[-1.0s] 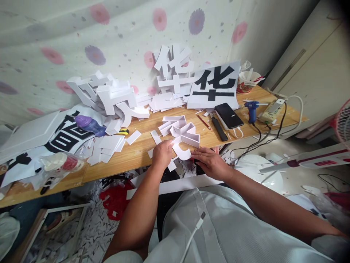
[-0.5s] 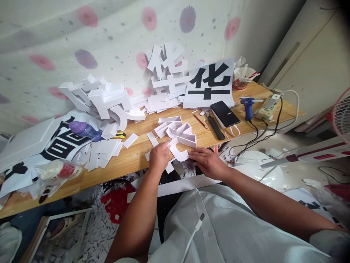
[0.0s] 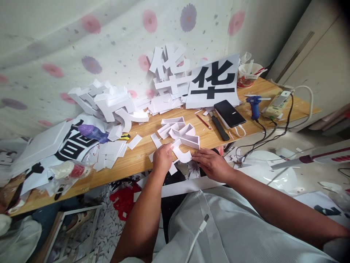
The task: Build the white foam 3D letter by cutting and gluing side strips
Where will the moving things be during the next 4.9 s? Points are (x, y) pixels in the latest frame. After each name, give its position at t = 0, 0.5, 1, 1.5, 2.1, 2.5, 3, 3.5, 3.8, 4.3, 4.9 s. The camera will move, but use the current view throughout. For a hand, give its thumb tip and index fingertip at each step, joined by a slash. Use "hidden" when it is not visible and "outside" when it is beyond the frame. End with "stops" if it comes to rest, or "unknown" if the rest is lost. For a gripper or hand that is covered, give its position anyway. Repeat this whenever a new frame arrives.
right hand: (199, 163)/(189, 159) (199, 164)/(190, 160) (197, 150)/(198, 131) (197, 154)/(196, 140) stops

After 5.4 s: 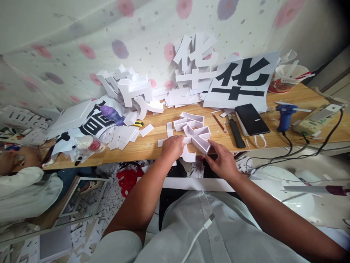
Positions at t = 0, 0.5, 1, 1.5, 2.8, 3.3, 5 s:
short white foam side strip: (186, 141) (186, 141) (186, 141) (186, 140) (186, 140) (186, 140) (199, 178)
left hand: (184, 143)/(181, 143) (184, 143)/(182, 143) (185, 142)/(181, 142) (185, 142)/(182, 142) (185, 142)/(182, 142) (184, 143)/(181, 143) (197, 182)/(201, 173)

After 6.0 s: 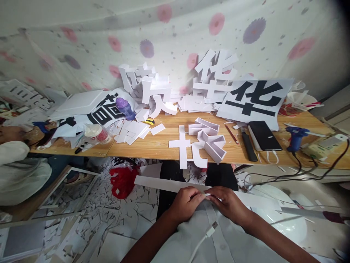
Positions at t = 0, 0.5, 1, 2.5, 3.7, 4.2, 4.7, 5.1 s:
short white foam side strip: (203, 196) (204, 196) (200, 189) (211, 197) (213, 187) (210, 188) (213, 193) (210, 195)
left hand: (203, 194)/(203, 202) (202, 195)/(201, 204) (195, 177)/(202, 184) (209, 189)/(209, 199) (207, 191)/(212, 187) (210, 196)/(212, 182) (214, 202)/(213, 180) (215, 203)/(213, 182)
right hand: (207, 197)/(201, 194) (207, 198)/(206, 201) (210, 181)/(210, 190) (217, 183)/(212, 178) (227, 179)/(224, 176) (225, 184)/(222, 178) (221, 187)/(215, 185) (245, 158)/(242, 155)

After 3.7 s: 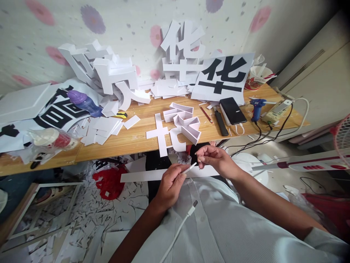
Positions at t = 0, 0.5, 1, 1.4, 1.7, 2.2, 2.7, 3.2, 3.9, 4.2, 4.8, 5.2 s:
short white foam side strip: (189, 169) (187, 170) (190, 174) (188, 176) (190, 177) (188, 171) (189, 172) (190, 175) (190, 176) stops
black utility knife: (221, 123) (221, 123) (221, 123) (221, 123) (220, 121) (238, 130) (215, 177) (218, 179) stops
left hand: (184, 174)/(190, 169) (188, 177)/(188, 165) (193, 181)/(190, 162) (193, 182)/(191, 164) (200, 188)/(195, 167) (198, 177)/(192, 164) (199, 178)/(193, 164) (199, 182)/(194, 167) (201, 184)/(195, 168) (203, 187)/(197, 171) (202, 186)/(197, 168) (205, 187)/(198, 173)
right hand: (199, 158)/(198, 156) (199, 164)/(197, 159) (195, 167)/(192, 166) (216, 136)/(214, 134) (221, 130)/(224, 123) (235, 144)/(242, 129) (217, 183)/(209, 175) (218, 186)/(210, 177) stops

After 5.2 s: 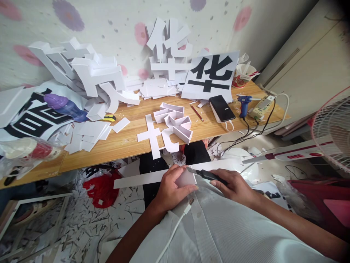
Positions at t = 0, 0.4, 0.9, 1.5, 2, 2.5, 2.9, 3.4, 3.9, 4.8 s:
short white foam side strip: (186, 178) (186, 177) (181, 172) (181, 172) (181, 172) (182, 173) (182, 173) stops
black utility knife: (211, 176) (210, 168) (209, 167) (209, 178) (209, 179) stops
left hand: (199, 187)/(192, 173) (197, 187)/(190, 168) (189, 176)/(186, 164) (190, 176)/(187, 166) (189, 178)/(186, 168) (189, 179)/(187, 171) (190, 179)/(188, 171) (190, 179)/(188, 170) (191, 180)/(189, 171) (193, 182)/(189, 172)
right hand: (212, 182)/(206, 175) (212, 174)/(209, 171) (212, 173)/(207, 167) (212, 185)/(202, 173) (213, 185)/(203, 173) (213, 186)/(204, 174) stops

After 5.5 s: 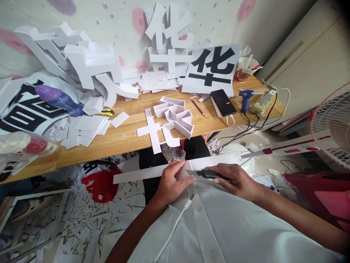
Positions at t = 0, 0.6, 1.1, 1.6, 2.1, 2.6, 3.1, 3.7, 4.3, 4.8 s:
short white foam side strip: (184, 169) (185, 171) (185, 170) (185, 172) (185, 172) (186, 173) (188, 174) (181, 161) (187, 163) (186, 165)
black utility knife: (211, 174) (211, 173) (211, 173) (211, 172) (211, 172) (222, 137) (207, 112) (211, 118) stops
left hand: (196, 177)/(191, 165) (196, 178)/(191, 165) (196, 178)/(191, 165) (195, 179)/(190, 164) (196, 179)/(190, 164) (196, 178)/(191, 165) (197, 181)/(192, 166) (188, 167)/(183, 152) (196, 169)/(188, 152) (188, 162)/(192, 152)
right hand: (215, 181)/(206, 169) (215, 180)/(206, 169) (214, 180)/(205, 168) (214, 179)/(205, 167) (213, 178)/(205, 166) (220, 145)/(224, 133) (209, 119)/(204, 112) (192, 157)/(191, 162) (199, 155)/(203, 165) (199, 157)/(196, 142)

